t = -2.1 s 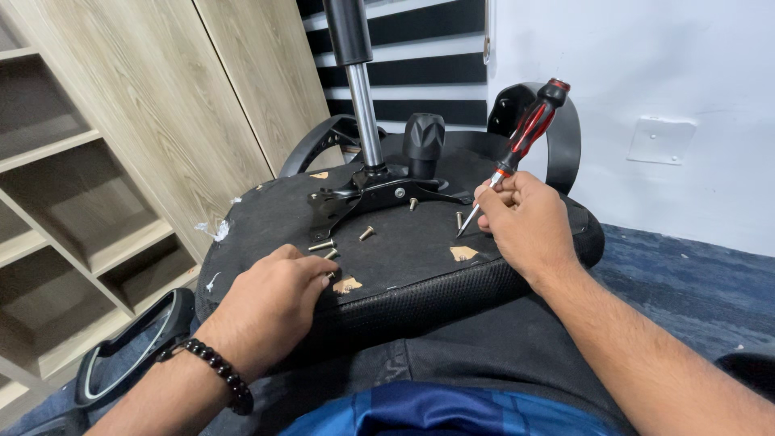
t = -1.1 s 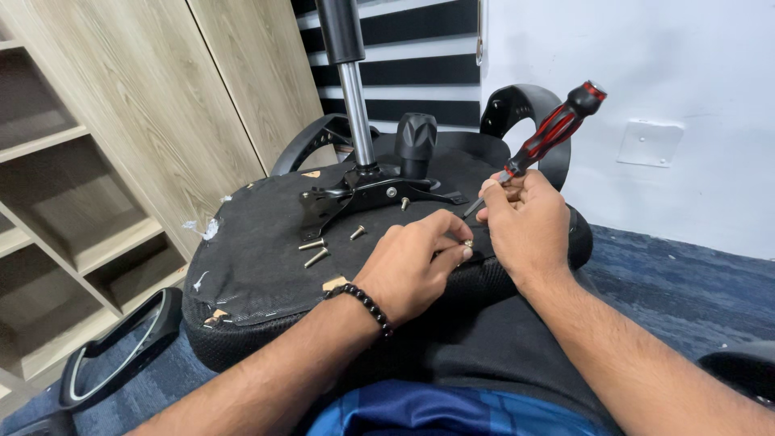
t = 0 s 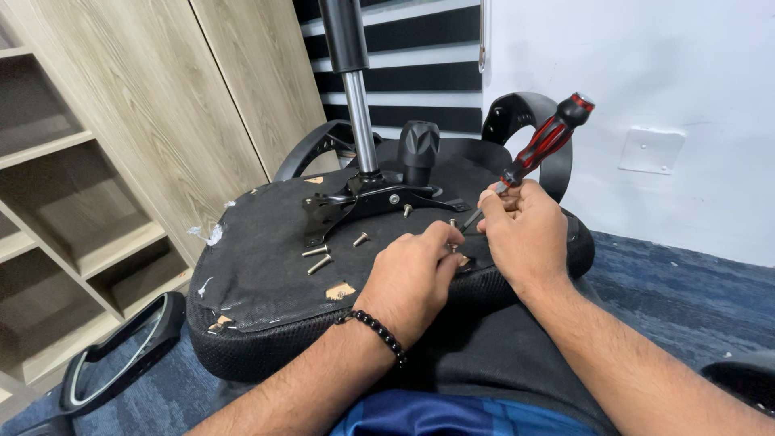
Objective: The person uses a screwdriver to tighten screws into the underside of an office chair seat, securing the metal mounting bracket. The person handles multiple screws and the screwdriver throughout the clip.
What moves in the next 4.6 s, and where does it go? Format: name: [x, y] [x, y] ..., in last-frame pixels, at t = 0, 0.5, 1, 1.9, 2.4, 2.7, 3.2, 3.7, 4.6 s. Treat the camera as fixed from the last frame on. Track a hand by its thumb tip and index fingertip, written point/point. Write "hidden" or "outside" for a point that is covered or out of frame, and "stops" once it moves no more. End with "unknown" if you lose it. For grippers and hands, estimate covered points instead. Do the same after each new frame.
red and black screwdriver: [532, 157] [530, 157] [494, 149] [514, 152] [487, 142] [462, 140] [475, 143] [437, 146] [456, 142]
right hand: [485, 192]/[490, 196] [485, 193]/[490, 198] [461, 197]/[464, 198] [473, 196]/[477, 194] [459, 192]/[464, 187] [448, 189]/[456, 185] [455, 188]/[449, 193] [443, 198]/[436, 204] [440, 197]/[458, 205]

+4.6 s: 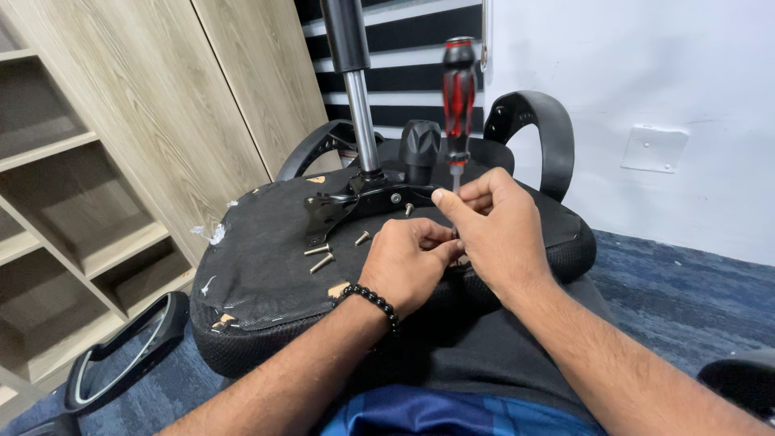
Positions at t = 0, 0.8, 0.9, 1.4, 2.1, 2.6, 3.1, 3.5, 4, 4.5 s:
red and black screwdriver: [458, 140] [466, 142] [449, 145] [409, 158] [416, 155] [440, 145] [455, 143] [455, 145] [443, 145] [418, 158]
right hand: [441, 195]/[460, 203] [453, 195]/[445, 198] [446, 197]/[443, 202] [422, 205]/[432, 212] [435, 202]/[422, 201] [441, 198]/[443, 201] [446, 195]/[439, 190] [448, 193]/[448, 195] [449, 188]/[433, 187] [429, 199]/[435, 203]

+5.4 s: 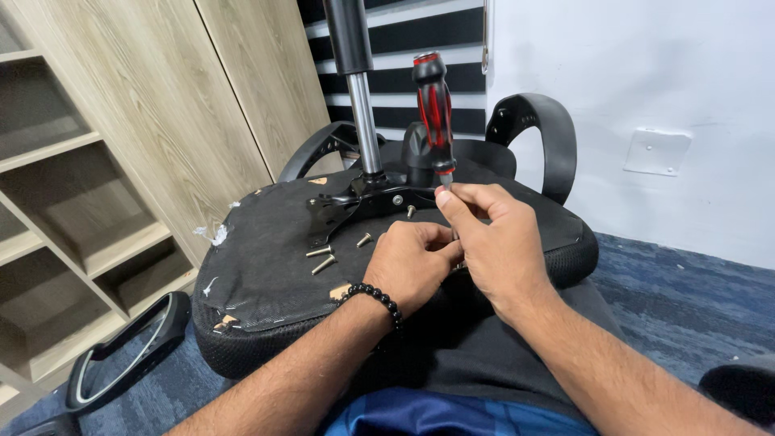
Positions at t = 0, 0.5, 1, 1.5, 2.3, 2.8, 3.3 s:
red and black screwdriver: [441, 153] [423, 160] [452, 150] [458, 152] [447, 153] [451, 154] [469, 154]
right hand: [442, 198]/[441, 195] [426, 202]/[441, 209] [453, 190]/[433, 202] [447, 194]/[450, 197] [451, 194]/[437, 197] [445, 196]/[445, 197] [463, 191]/[446, 190]

